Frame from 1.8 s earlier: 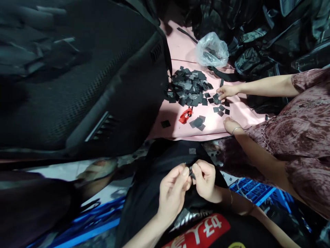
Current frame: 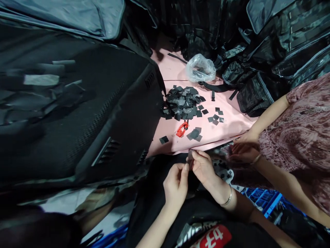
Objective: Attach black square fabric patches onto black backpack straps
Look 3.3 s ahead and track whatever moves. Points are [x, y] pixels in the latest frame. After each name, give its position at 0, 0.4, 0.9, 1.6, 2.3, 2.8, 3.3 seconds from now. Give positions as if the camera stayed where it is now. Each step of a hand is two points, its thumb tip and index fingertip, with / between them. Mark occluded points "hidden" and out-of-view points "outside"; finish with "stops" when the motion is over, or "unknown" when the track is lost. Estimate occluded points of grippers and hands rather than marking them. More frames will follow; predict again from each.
black square fabric patch: [190, 156] [187, 167] [195, 143] [185, 146] [185, 145] [188, 158] hidden
left hand: [188, 169]/[188, 172] [187, 168]/[184, 170] [164, 167]/[166, 167] [172, 161]/[176, 161] [179, 166]/[179, 171] unknown
right hand: [193, 153]/[193, 154] [187, 166]/[190, 166] [195, 142]/[196, 143] [185, 144]/[188, 142] [186, 145]/[189, 141] [188, 158]/[189, 153] [192, 136]/[196, 127]

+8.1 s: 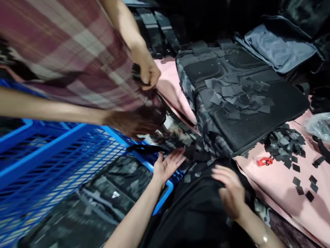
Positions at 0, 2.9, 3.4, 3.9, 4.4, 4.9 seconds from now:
small bunch of gray square patches: hidden [283, 159] [266, 169] [267, 167] stops
black square fabric patch: hidden hidden [261, 163] [261, 165] [258, 174] [250, 193]
left hand: [161, 152]/[177, 149] [240, 178]/[237, 168] [264, 167]/[254, 161] [263, 168]/[253, 162] [262, 181]/[252, 176] [255, 198]/[247, 187]
right hand: [201, 193]/[194, 175] [295, 164]/[290, 157] [271, 172]/[266, 167] [264, 156]/[271, 149] [265, 175]/[257, 170] [284, 208]/[268, 213]

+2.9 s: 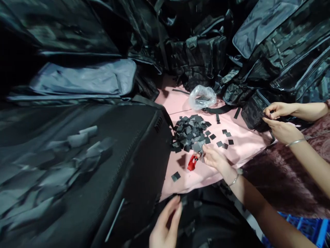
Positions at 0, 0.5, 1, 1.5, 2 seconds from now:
small bunch of gray square patches: [199, 147] [198, 167] [197, 164] [197, 161] [197, 161]
black square fabric patch: hidden [184, 174] [184, 178] [192, 185] [193, 215]
left hand: [180, 214]/[177, 204] [185, 178]/[182, 178] [183, 183]/[179, 183] [195, 188]/[193, 189] [195, 217]/[192, 210]
right hand: [203, 143]/[199, 141] [199, 167]/[194, 169] [187, 161]/[186, 150] [195, 179]/[190, 181] [221, 181]/[223, 193]

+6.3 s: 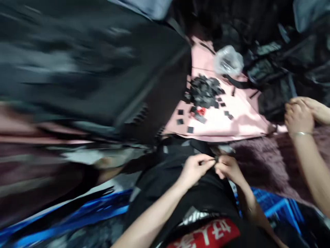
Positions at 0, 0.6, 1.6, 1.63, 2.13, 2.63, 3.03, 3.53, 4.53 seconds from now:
black square fabric patch: [216, 161] [218, 161] [211, 156] [212, 157] [203, 153] [200, 156] [198, 155] [206, 160] [205, 159]
left hand: [216, 164]/[215, 166] [217, 160]/[212, 167] [211, 156]/[208, 159] [211, 157]/[208, 160] [205, 153]/[205, 159] [201, 154]/[198, 158] [195, 158]/[196, 153] [207, 161]/[202, 167] [206, 160]/[200, 161]

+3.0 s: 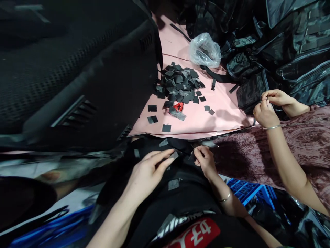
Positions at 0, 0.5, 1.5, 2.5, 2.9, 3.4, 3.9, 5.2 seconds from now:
black square fabric patch: [174, 156] [184, 159] [182, 158] [185, 163] [186, 164] [186, 170] [185, 172] [174, 160]
left hand: [171, 159]/[172, 153] [184, 161]/[180, 168] [183, 160]/[177, 162] [185, 163]/[180, 170] [187, 164]/[179, 172] [186, 170]/[180, 177] [187, 173]/[180, 181] [166, 157]/[165, 159]
right hand: [194, 151]/[193, 155] [191, 151]/[181, 157] [204, 152]/[203, 157] [185, 170]/[188, 171] [182, 173]/[191, 170] [183, 179]/[195, 177] [185, 180]/[198, 178] [174, 167]/[177, 170]

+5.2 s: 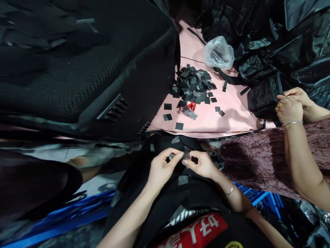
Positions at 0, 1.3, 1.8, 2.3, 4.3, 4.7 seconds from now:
black square fabric patch: [186, 156] [198, 129] [209, 118] stops
left hand: [180, 152]/[178, 154] [195, 132]/[191, 135] [199, 112]/[199, 115] unknown
right hand: [185, 163]/[187, 165] [211, 140]/[211, 140] [217, 157]/[213, 158] [211, 152]/[210, 150] unknown

